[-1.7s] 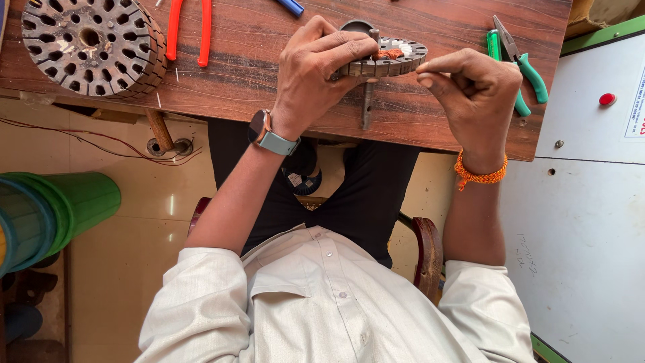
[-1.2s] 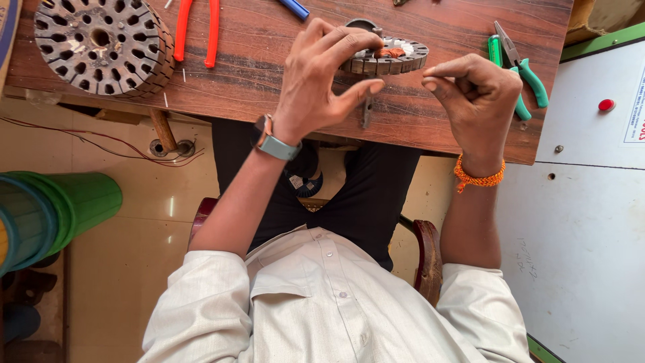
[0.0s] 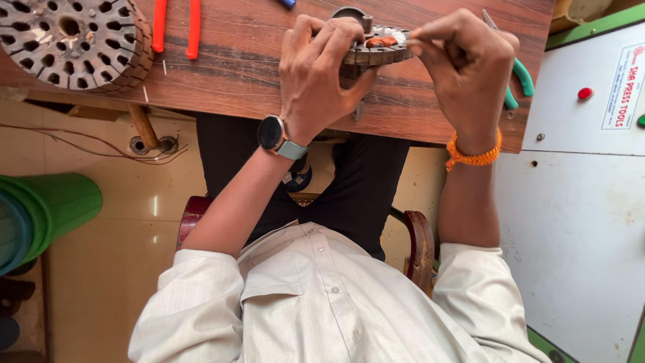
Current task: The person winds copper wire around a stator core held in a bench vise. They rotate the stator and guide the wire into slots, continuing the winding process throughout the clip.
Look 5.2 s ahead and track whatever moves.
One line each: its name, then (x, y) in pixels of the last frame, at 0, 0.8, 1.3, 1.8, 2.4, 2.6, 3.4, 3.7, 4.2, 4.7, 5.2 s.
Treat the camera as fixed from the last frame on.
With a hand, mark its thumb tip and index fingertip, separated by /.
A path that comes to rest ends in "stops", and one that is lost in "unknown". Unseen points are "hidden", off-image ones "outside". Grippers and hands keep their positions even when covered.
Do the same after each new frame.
thin copper wire: (405, 40) (394, 48) (387, 53) (387, 56) (359, 109) (379, 122) (408, 41) (415, 36) (412, 33) (402, 39) (392, 46)
left hand: (374, 65)/(361, 34) (383, 31)/(366, 36) (368, 32)/(380, 28) (372, 33)/(381, 26) (373, 23)/(374, 23) (376, 82)/(384, 30) (372, 68)/(376, 29) (372, 68)/(376, 30) (375, 66)/(377, 26) (384, 77)/(373, 29) (397, 21)/(395, 5)

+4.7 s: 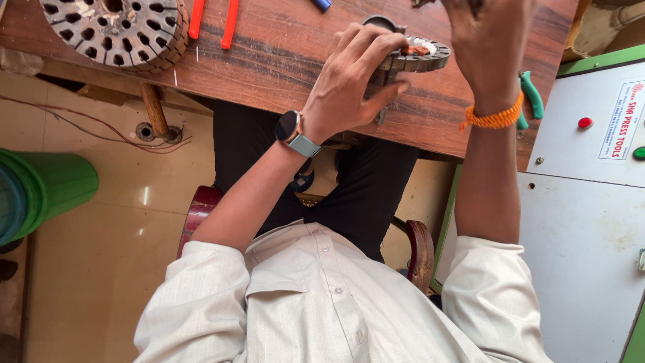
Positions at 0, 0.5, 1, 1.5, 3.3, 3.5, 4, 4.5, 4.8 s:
slotted stator core on a shaft: (411, 54) (404, 55) (403, 54) (409, 51) (402, 58) (396, 57) (408, 52) stops
thin copper wire: (429, 53) (418, 58) (409, 62) (383, 110) hidden (418, 50) (391, 100) (450, 86) (435, 43)
left hand: (404, 88)/(401, 40) (422, 36)/(420, 21) (404, 47)/(413, 39) (416, 70)/(414, 36) (418, 36)/(425, 32) (406, 44)/(416, 41) (413, 41)/(420, 29) (397, 75)/(402, 43) (394, 76)/(404, 42)
right hand: outside/(470, 10) outside (414, 66)/(421, 68) (392, 118)/(387, 114) outside/(453, 3) (426, 46)/(434, 44) (394, 101)/(395, 103) (456, 84)/(461, 86) (443, 39)/(450, 46)

